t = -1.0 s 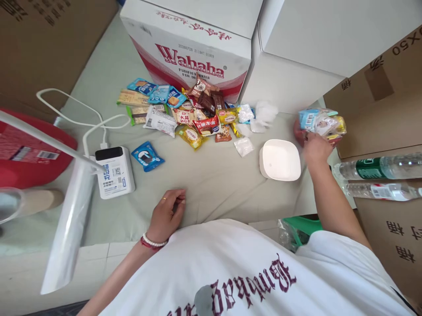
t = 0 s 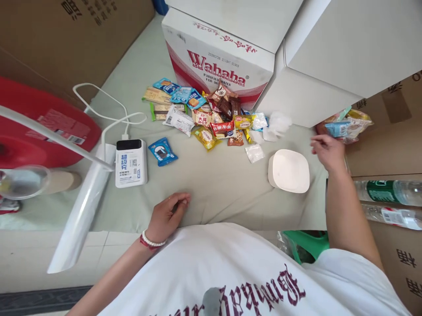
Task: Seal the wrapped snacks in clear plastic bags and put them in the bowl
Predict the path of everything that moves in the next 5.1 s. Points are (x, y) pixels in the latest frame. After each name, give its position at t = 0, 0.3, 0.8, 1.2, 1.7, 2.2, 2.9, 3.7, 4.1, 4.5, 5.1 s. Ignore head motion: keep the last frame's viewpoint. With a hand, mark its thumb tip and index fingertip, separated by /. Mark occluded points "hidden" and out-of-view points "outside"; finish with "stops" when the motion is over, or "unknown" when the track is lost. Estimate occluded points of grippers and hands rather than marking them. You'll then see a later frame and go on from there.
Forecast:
red tub of packaged snacks: (343, 126) (343, 126) (343, 125) (343, 128) (331, 141) (344, 134) (339, 132) stops
clear plastic bag: (256, 136) (256, 136) (256, 136) (256, 136) (256, 136) (256, 136) (256, 137) (237, 179) (226, 179) (213, 183) (223, 180)
left hand: (185, 201)/(190, 199) (183, 206)/(190, 205) (175, 208)/(181, 207) (177, 205)/(183, 204) (180, 201)/(185, 200) (179, 201)/(184, 200) (181, 206)/(190, 205) (214, 170)/(213, 176) (208, 173)/(206, 178) (206, 178)/(205, 181) (186, 178)/(185, 183)
right hand: (312, 143)/(309, 139) (274, 141)/(269, 139) (316, 136)/(314, 134) (322, 144)/(326, 139) (316, 160)/(318, 159) (328, 149)/(331, 146) (264, 143)/(261, 141) (237, 179)/(239, 185) (243, 179)/(245, 184) (219, 179)/(223, 176) (257, 170)/(257, 169)

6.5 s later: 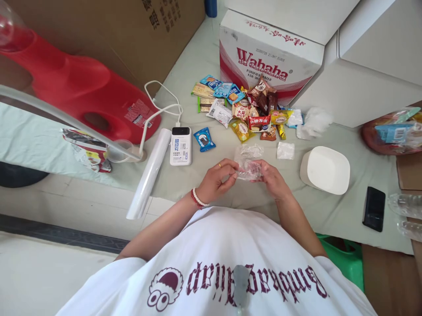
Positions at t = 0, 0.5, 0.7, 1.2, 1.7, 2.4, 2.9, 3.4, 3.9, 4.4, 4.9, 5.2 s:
clear plastic bag: (249, 163) (235, 159) (241, 158) (236, 150) (236, 160) (244, 167) (244, 177) (246, 174) (250, 173) (252, 174) (249, 174) (245, 176)
red and white snack packet: (259, 123) (259, 123) (259, 123) (259, 123) (259, 123) (259, 123) (259, 123) (259, 123) (259, 123) (259, 123) (276, 117) (246, 169)
left hand: (237, 175)/(234, 181) (233, 164)/(229, 160) (232, 152)/(229, 155) (240, 160)/(234, 164) (235, 160)/(237, 163) (231, 163)/(225, 151) (227, 148)/(226, 156) (223, 152)/(221, 160) (239, 172)/(241, 163) (232, 187)/(232, 162) stops
right hand: (257, 167)/(249, 169) (250, 169)/(248, 171) (256, 172)/(253, 175) (245, 166)/(245, 166) (242, 165)/(242, 163) (259, 170)/(259, 172) (274, 174)/(273, 178) (270, 153)/(269, 158) (277, 152)/(275, 154) (284, 166)/(285, 167) (273, 127)/(274, 122) (254, 179)/(248, 178)

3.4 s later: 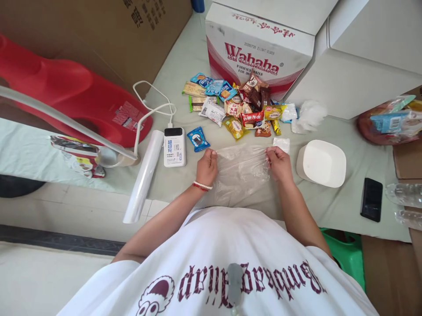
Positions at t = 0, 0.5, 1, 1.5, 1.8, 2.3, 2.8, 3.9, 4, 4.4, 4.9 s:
clear plastic bag: (241, 172) (245, 171) (248, 172) (245, 171) (241, 174) (243, 172) (242, 167) (241, 169) (240, 168) (241, 169) (245, 162)
red and white snack packet: (253, 118) (253, 118) (253, 118) (267, 112) (241, 167) (238, 170) (238, 170) (238, 170) (238, 170) (235, 170) (239, 173)
brown snack packet: (262, 130) (262, 130) (262, 130) (262, 130) (262, 130) (262, 130) (262, 130) (240, 169) (240, 168) (242, 168) (242, 166)
left hand: (216, 151)/(215, 160) (234, 171)/(236, 161) (228, 186)/(227, 160) (230, 186)/(227, 159) (227, 186)/(225, 159) (216, 196)/(223, 194) (209, 193)/(216, 191) (214, 192)/(225, 188) (214, 191)/(221, 189) (221, 174)/(222, 177) (232, 167)/(238, 169)
right hand: (264, 149)/(263, 154) (271, 148)/(270, 151) (279, 161)/(281, 162) (266, 123)/(267, 118) (250, 176)/(244, 176) (265, 191)/(259, 191) (267, 131)/(273, 133) (247, 174)/(236, 161) (248, 184)/(241, 163) (253, 193)/(252, 187) (265, 177)/(262, 178)

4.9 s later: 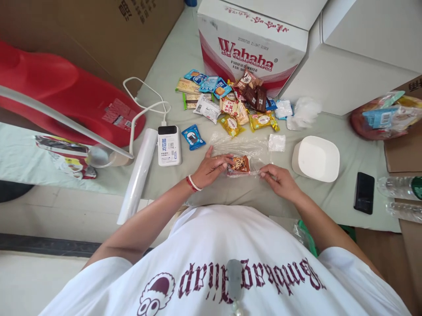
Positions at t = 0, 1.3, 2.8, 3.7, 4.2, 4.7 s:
clear plastic bag: (241, 159) (236, 153) (230, 164) (231, 162) (228, 163) (308, 158)
red and white snack packet: (236, 170) (229, 159) (227, 166) (231, 162) (228, 163) (307, 158)
brown snack packet: (239, 163) (234, 160) (235, 163) (232, 162) (230, 163) (311, 159)
left hand: (228, 164)/(235, 166) (223, 168)/(229, 165) (216, 169)/(211, 172) (234, 169)/(239, 167) (232, 168)/(226, 160) (202, 175)/(199, 174)
right hand: (262, 174)/(259, 175) (240, 167)/(232, 164) (237, 180)/(230, 172) (235, 157)/(232, 160) (235, 168)/(232, 156) (321, 151)/(316, 149)

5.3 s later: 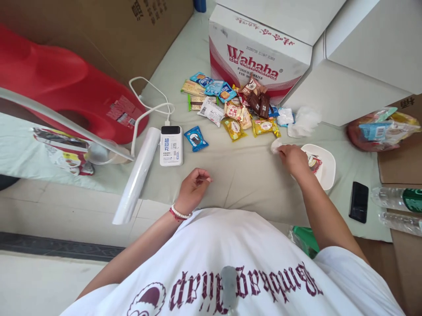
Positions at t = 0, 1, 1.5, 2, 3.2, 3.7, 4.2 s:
clear plastic bag: (276, 147) (246, 163) (237, 161) (237, 166) (231, 156) (240, 171) (242, 171)
left hand: (213, 179)/(209, 177) (242, 170)/(236, 167) (224, 155)/(220, 161) (236, 162)/(230, 167) (238, 165)/(236, 167) (224, 162)/(222, 164) (245, 174)/(239, 170)
right hand: (278, 153)/(275, 154) (250, 167)/(249, 163) (252, 178)/(246, 177) (249, 169)/(245, 164) (237, 175)/(235, 174) (252, 159)/(253, 163) (249, 163)/(251, 162)

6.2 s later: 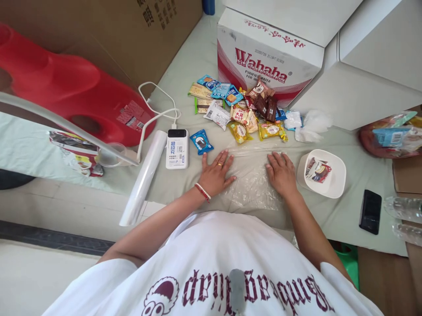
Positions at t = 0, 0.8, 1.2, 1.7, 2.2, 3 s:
clear plastic bag: (252, 178) (253, 180) (256, 182) (250, 177) (253, 166) (258, 165)
tan biscuit packet: (251, 121) (267, 125) (252, 171) stops
left hand: (236, 176)/(235, 156) (236, 183)/(229, 158) (232, 184)/(230, 162) (215, 182)/(233, 171) (227, 158)/(226, 165) (239, 154)/(236, 149)
right hand: (268, 166)/(267, 158) (270, 133)/(272, 123) (258, 172)/(255, 161) (272, 188)/(266, 188) (271, 165)/(275, 173) (252, 141)/(252, 143)

